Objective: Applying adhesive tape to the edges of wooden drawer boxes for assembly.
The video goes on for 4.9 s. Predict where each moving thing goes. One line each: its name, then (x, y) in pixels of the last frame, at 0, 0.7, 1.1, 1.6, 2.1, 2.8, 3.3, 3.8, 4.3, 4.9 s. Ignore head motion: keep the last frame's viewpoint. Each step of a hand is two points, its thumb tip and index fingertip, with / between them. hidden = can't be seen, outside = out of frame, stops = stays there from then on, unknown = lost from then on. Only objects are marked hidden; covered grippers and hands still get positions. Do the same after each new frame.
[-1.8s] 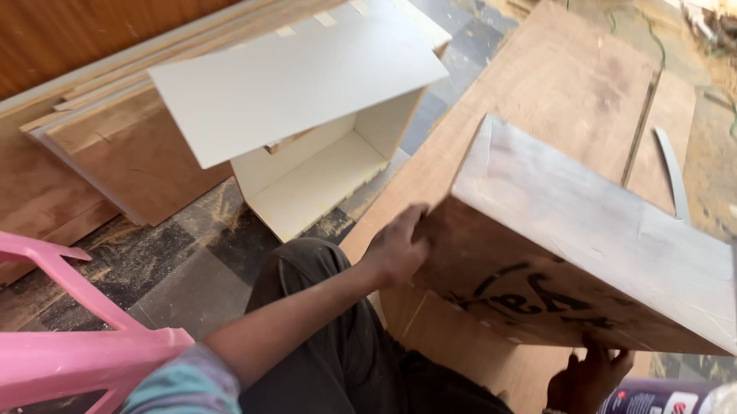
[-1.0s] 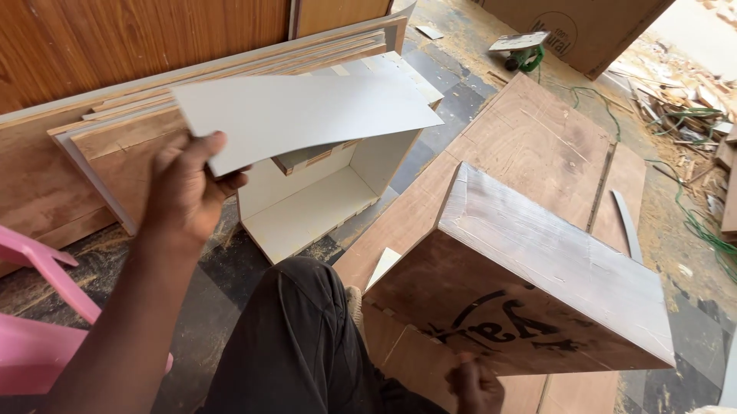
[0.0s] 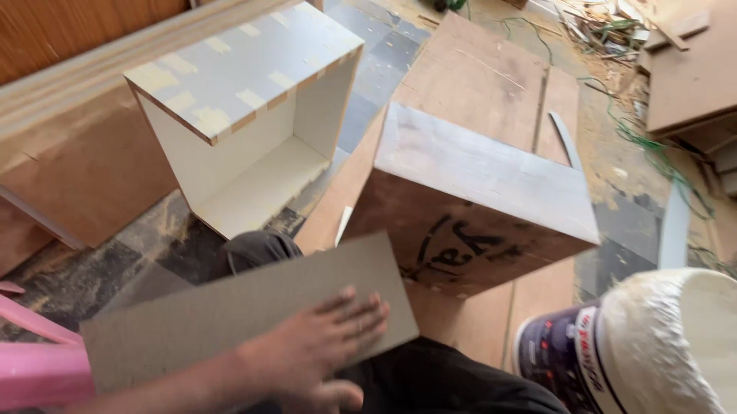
white laminate sheet: (253, 316) (349, 308) (359, 308) (296, 335) (373, 380) (330, 380) (475, 262) (505, 172) (497, 183) (486, 188)
left hand: (362, 362)/(381, 287) (321, 352)/(290, 289) (248, 266)/(188, 221) outside outside/(269, 389) (228, 401)/(205, 351) (321, 258)/(312, 204) (390, 131)/(380, 115) (387, 145)/(375, 151) (386, 148)/(379, 139)
right hand: (349, 313)/(349, 288) (350, 340)/(344, 330) (358, 342)/(348, 337) (330, 363)/(330, 348) (386, 331)/(381, 338) (435, 382)/(446, 356) (609, 318)/(658, 294) (614, 202)/(633, 176) (599, 215)/(624, 193) (584, 224)/(612, 202)

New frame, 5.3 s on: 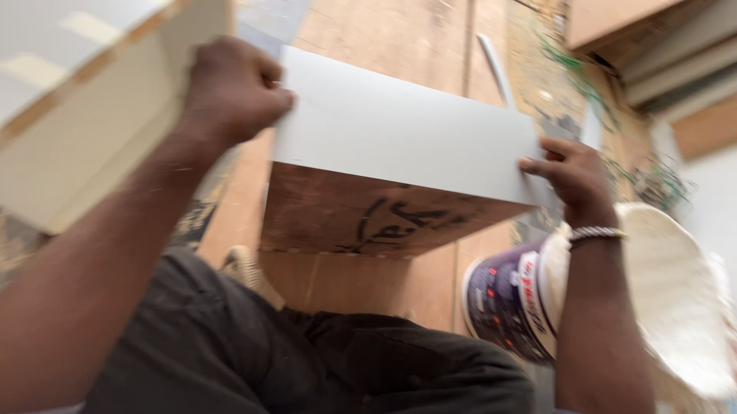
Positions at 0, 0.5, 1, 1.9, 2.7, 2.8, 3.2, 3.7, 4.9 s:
white laminate sheet: (403, 129) (400, 129) (400, 124) (390, 131) (361, 106) (357, 103) (387, 117) (382, 119) (392, 128)
left hand: (286, 97)/(276, 89) (285, 95)/(268, 71) (283, 94)/(264, 63) (291, 99)/(279, 67) (268, 109)/(285, 85) (282, 118)/(286, 86) (291, 138)/(274, 78) (287, 133)/(269, 71) (281, 132)/(272, 79)
right hand: (522, 166)/(537, 143) (516, 163)/(522, 153) (511, 158)/(531, 143) (351, 18)/outside (281, 113)/(306, 61) (291, 81)/(319, 26) (338, 101)/(369, 45) (434, 99)/(472, 53) (523, 156)/(525, 157)

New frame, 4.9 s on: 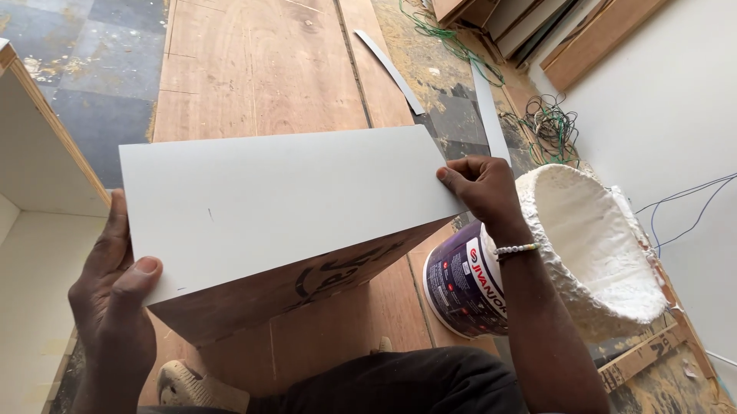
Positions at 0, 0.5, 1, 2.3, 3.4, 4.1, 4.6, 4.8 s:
white laminate sheet: (294, 201) (292, 201) (274, 210) (315, 208) (359, 176) (382, 173) (361, 154) (368, 156)
plywood drawer box with black lettering: (305, 276) (305, 276) (305, 276) (305, 276) (343, 251) (375, 244) (355, 231) (362, 232)
left hand: (151, 269)/(119, 199) (128, 246)/(18, 174) (409, 137)/(393, 136) (544, 410)/(523, 329) (335, 293)/(356, 284) (334, 210)/(346, 223) (347, 223)/(334, 202) (359, 268)/(315, 207)
right hand: (440, 172)/(442, 170) (443, 207)/(452, 165) (443, 219)/(451, 188) (605, 286)/(578, 223) (409, 192)/(395, 184) (381, 301)/(386, 294) (375, 274)/(380, 275) (378, 289)/(390, 267)

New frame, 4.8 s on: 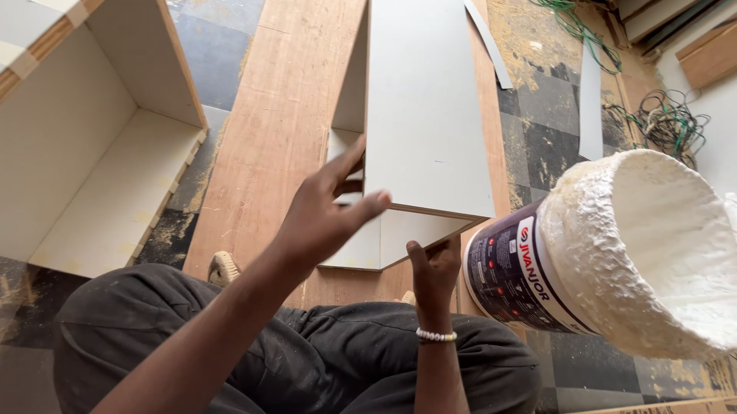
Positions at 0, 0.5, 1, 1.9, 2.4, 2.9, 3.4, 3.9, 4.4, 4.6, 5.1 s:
plywood drawer box with black lettering: (403, 178) (429, 155) stops
masking tape roll: hidden hidden (549, 384) (368, 297) (345, 242) (348, 256) (350, 268) (411, 283) (396, 251) (389, 260) (377, 279)
left hand: (389, 200)/(362, 140) (299, 329)/(292, 325) (231, 328)/(247, 321) (416, 220)/(391, 216) (400, 200)/(383, 145) (372, 195)/(386, 181) (387, 182)/(391, 178) (436, 252)/(413, 240) (451, 207)/(433, 150) (424, 220)/(417, 210) (441, 204)/(451, 187)
right hand: (409, 245)/(427, 228) (560, 385)/(565, 375) (559, 411)/(549, 399) (393, 298)/(430, 262) (367, 232)/(373, 220) (361, 220)/(382, 194) (346, 260)/(344, 262) (429, 293)/(489, 247) (423, 238)/(411, 231) (409, 231)/(407, 220) (376, 268)/(375, 265)

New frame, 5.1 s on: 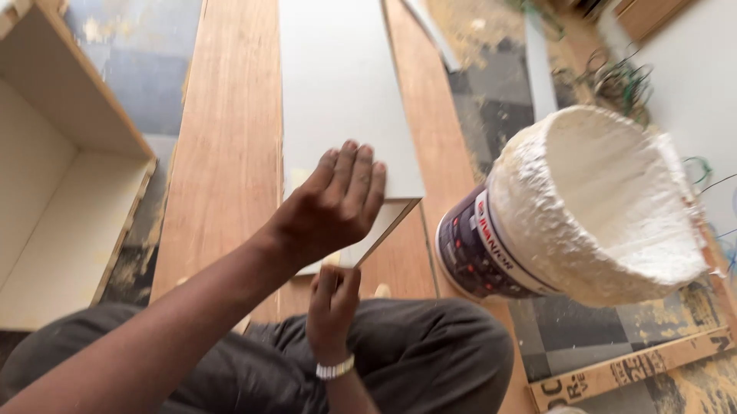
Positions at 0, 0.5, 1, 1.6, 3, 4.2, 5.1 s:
white laminate sheet: (343, 80) (343, 80) (343, 80) (343, 80) (291, 104) (269, 122) (264, 127)
plywood drawer box with black lettering: (343, 132) (343, 132) (343, 132) (343, 132) (290, 147) (284, 190) (269, 195)
masking tape roll: (334, 270) (386, 263) (381, 247) (369, 242) (422, 288) (448, 168) (380, 219)
left hand: (367, 181)/(372, 162) (403, 236)/(378, 219) (416, 179)/(387, 173) (414, 183)/(388, 124) (336, 201)/(338, 181) (140, 182)/(157, 164) (78, 177)/(57, 137)
right hand: (331, 259)/(331, 257) (391, 263)/(455, 214) (414, 240)/(414, 222) (391, 226)/(385, 216) (435, 275)/(442, 272) (434, 145)/(471, 143) (337, 242)/(380, 184)

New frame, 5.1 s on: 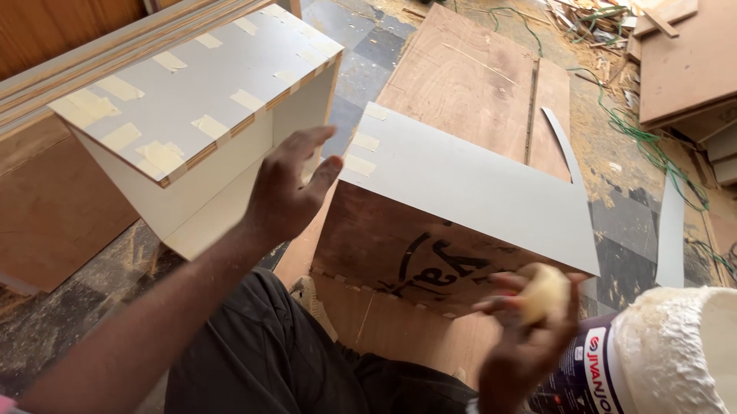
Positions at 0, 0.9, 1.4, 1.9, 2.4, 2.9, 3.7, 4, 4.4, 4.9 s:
white laminate sheet: (472, 186) (498, 193) (520, 200) (521, 202) (521, 202) (521, 202) (517, 194) (509, 189) stops
plywood drawer box with black lettering: (449, 236) (477, 231) (499, 237) (503, 236) (503, 236) (503, 236) (497, 234) (490, 238) (491, 223) (491, 223)
masking tape roll: (541, 296) (440, 333) (475, 375) (473, 365) (444, 354) (436, 361) (552, 367) (504, 345) (488, 360) (486, 337)
left hand: (347, 172)/(342, 142) (472, 121)/(441, 96) (478, 297)/(477, 287) (489, 331)/(467, 321) (480, 269)/(467, 270) (496, 304)/(490, 285) (494, 302)/(486, 281) (452, 275)/(445, 258) (493, 342)/(493, 281) (538, 286)/(509, 275)
right hand: (496, 298)/(548, 267) (397, 326)/(447, 307) (489, 413)/(512, 362) (485, 401)/(504, 334) (485, 342)/(474, 320) (467, 322)/(455, 314) (532, 349)/(558, 351) (494, 340)/(505, 325) (482, 375)/(547, 344) (521, 341)/(526, 319)

